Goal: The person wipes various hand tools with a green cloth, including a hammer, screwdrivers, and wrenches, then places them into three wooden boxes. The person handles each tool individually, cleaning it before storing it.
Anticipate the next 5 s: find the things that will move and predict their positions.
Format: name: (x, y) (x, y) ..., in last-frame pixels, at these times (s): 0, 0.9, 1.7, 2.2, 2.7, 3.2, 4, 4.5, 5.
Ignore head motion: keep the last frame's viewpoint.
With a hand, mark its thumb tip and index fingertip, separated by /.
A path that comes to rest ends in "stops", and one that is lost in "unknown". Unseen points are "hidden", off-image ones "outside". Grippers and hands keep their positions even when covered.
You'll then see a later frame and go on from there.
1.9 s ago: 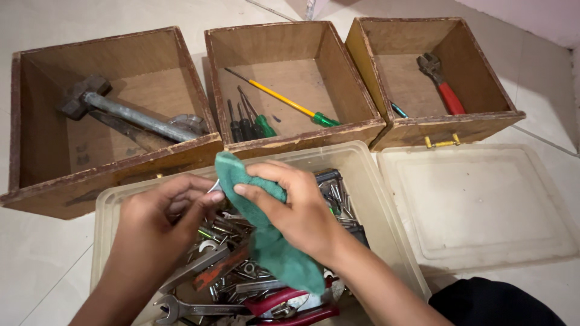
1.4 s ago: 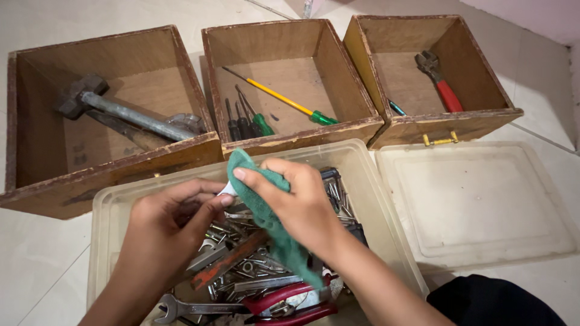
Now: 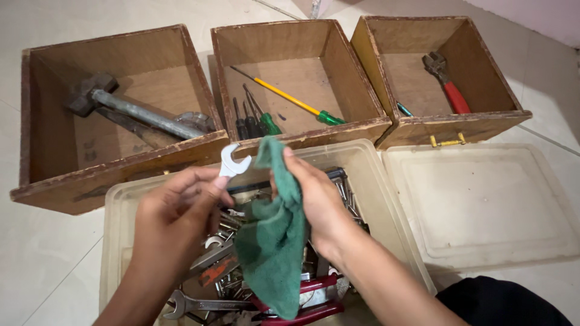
green cloth: (274, 231) (210, 191) (253, 199) (284, 222) (276, 212) (246, 202) (251, 217) (251, 226) (260, 232)
silver open-ended wrench: (220, 186) hidden (228, 208) (240, 201) (232, 191) (235, 200) (242, 186) (229, 195) (228, 195)
left hand: (221, 189)/(228, 178) (218, 209)/(225, 193) (230, 206)/(234, 196) (237, 209)/(242, 199) (230, 195)/(233, 186) (229, 193)/(227, 186) (222, 193)/(236, 185) (205, 175)/(216, 185) (205, 174)/(210, 183)
right hand: (288, 147)/(266, 165) (239, 195)/(232, 177) (245, 190)/(237, 172) (263, 189)/(252, 183) (276, 153)/(270, 164) (239, 188)/(227, 172) (244, 182)/(238, 180) (228, 208)/(232, 191) (236, 206)/(245, 201)

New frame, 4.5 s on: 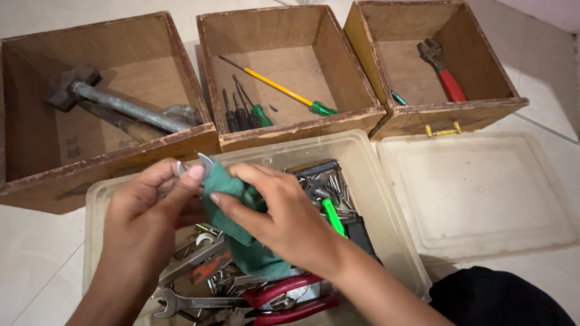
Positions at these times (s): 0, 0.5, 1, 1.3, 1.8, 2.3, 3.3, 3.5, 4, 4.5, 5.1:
green cloth: (240, 222) (251, 228) (258, 235) (258, 236) (263, 234) (262, 230) (256, 235) (261, 241) (257, 234) (261, 237) (280, 229)
silver open-ended wrench: (217, 190) (217, 190) (210, 184) (215, 189) (216, 186) (234, 205) (220, 205) (181, 188) (166, 170) (159, 169) (130, 165)
left hand: (193, 170)/(205, 179) (193, 169)/(199, 178) (160, 153)/(177, 158) (174, 157)/(188, 177) (164, 160)/(176, 177) (197, 171)/(208, 188) (182, 168)/(194, 182) (137, 149)/(149, 162) (191, 171)/(200, 173) (184, 171)/(192, 172) (152, 158)/(161, 164)
right hand: (216, 204)/(221, 186) (225, 201)/(235, 196) (230, 205)/(232, 197) (231, 205)/(236, 207) (232, 202)/(243, 205) (230, 201)/(233, 195) (228, 212)/(227, 205) (231, 221)/(230, 198) (231, 222)/(224, 185) (234, 208)/(243, 208) (258, 164)/(253, 173)

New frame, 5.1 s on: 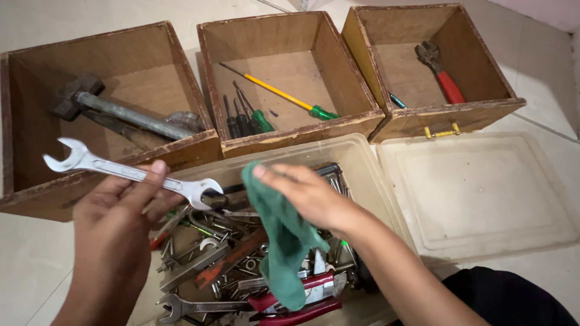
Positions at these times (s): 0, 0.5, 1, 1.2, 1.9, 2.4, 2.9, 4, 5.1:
green cloth: (283, 234) (247, 246) (235, 244) (245, 247) (248, 232) (242, 229) (269, 247) (302, 254) (270, 209)
silver open-ended wrench: (134, 174) (154, 180) (160, 185) (159, 187) (134, 177) (158, 178) (170, 177) (195, 186) (524, 17)
left hand: (156, 166)/(165, 172) (184, 176)/(190, 174) (189, 182)/(195, 182) (189, 183)/(195, 182) (159, 171)/(166, 171) (194, 183)/(192, 180) (198, 186)/(200, 180) (217, 197)/(221, 186) (448, 78)/(446, 55)
right hand: (260, 170)/(255, 179) (235, 192)/(227, 201) (244, 201)/(229, 198) (239, 199)/(226, 202) (252, 188)/(245, 183) (236, 203)/(237, 189) (248, 182)/(240, 211) (268, 199)/(268, 186) (444, 70)/(449, 48)

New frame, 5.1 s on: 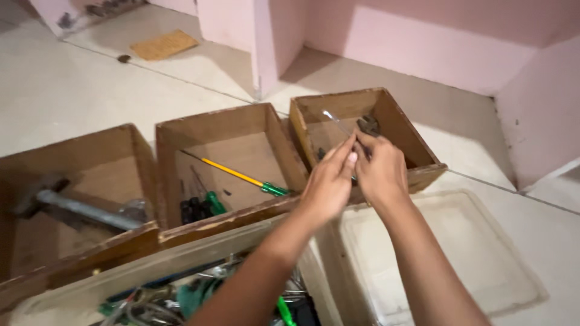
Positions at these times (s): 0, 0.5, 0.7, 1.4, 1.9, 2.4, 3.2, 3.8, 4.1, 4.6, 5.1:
green cloth: (199, 295) (199, 295) (199, 295) (199, 295) (199, 295) (199, 295) (176, 319) (184, 311) (188, 314) (188, 317) outside
silver open-ended wrench: (344, 132) (356, 145) (360, 145) (363, 141) (366, 136) (283, 190) stops
left hand: (354, 153)/(353, 132) (355, 155)/(351, 143) (354, 159)/(353, 143) (353, 157)/(356, 142) (360, 141)/(358, 132) (248, 189)/(247, 154) outside outside outside outside outside
right hand: (355, 143)/(357, 125) (360, 160)/(354, 145) (365, 171)/(363, 156) (368, 175)/(362, 151) (365, 133)/(361, 122) (256, 183)/(255, 157) (207, 308)/(167, 295) (204, 293)/(175, 274) (205, 299)/(176, 281) (204, 299)/(175, 285) (196, 299)/(177, 295)

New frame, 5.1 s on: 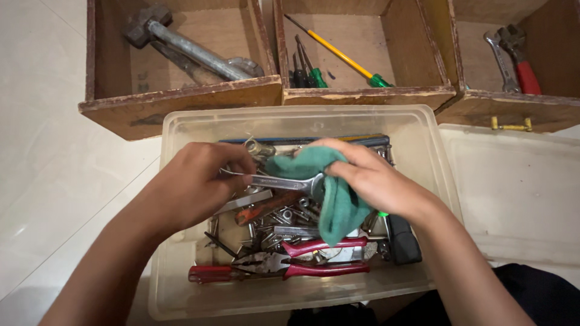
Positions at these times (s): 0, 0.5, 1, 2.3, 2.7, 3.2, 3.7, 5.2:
green cloth: (326, 188) (317, 183) (308, 192) (343, 152) (314, 174) (322, 191) (316, 189) (321, 189)
silver open-ended wrench: (267, 181) (259, 177) (244, 177) (245, 167) (243, 173) (242, 170) (246, 169) (260, 171)
left hand: (247, 179)/(246, 176) (263, 187)/(251, 182) (278, 188)/(267, 182) (274, 175)/(267, 166) (274, 182)/(267, 174) (270, 180)/(266, 172) (276, 180)/(267, 170) (280, 180)/(275, 171)
right hand: (328, 168)/(304, 160) (308, 173)/(297, 154) (297, 168)/(293, 159) (354, 114)/(350, 116) (298, 175)/(287, 149) (301, 164)/(306, 168) (299, 165)/(297, 163) (308, 162)/(307, 168)

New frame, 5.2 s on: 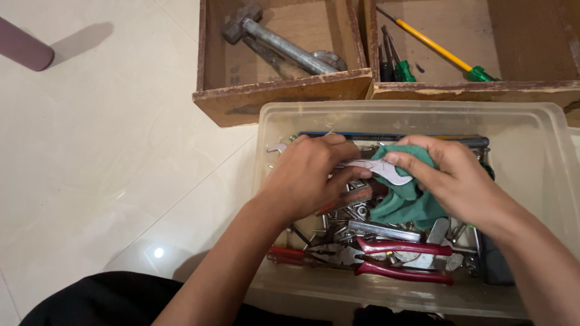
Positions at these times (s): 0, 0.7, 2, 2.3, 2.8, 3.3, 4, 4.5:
green cloth: (406, 188) (412, 186) (403, 178) (396, 179) (393, 180) (387, 181) (399, 182) (396, 182)
silver open-ended wrench: (340, 163) (343, 161) (335, 159) (330, 159) (329, 160) stops
left hand: (360, 174)/(356, 164) (365, 172)/(357, 161) (364, 159)/(351, 156) (358, 159)/(347, 156) (357, 157)/(343, 154) (353, 154)/(341, 149) (355, 158)/(343, 151) (357, 160)/(344, 153)
right hand: (391, 157)/(388, 164) (396, 150)/(386, 150) (396, 141)/(395, 117) (384, 159)/(375, 134) (384, 160)/(377, 138) (375, 174)/(369, 153) (400, 145)/(394, 121) (398, 148)/(393, 126)

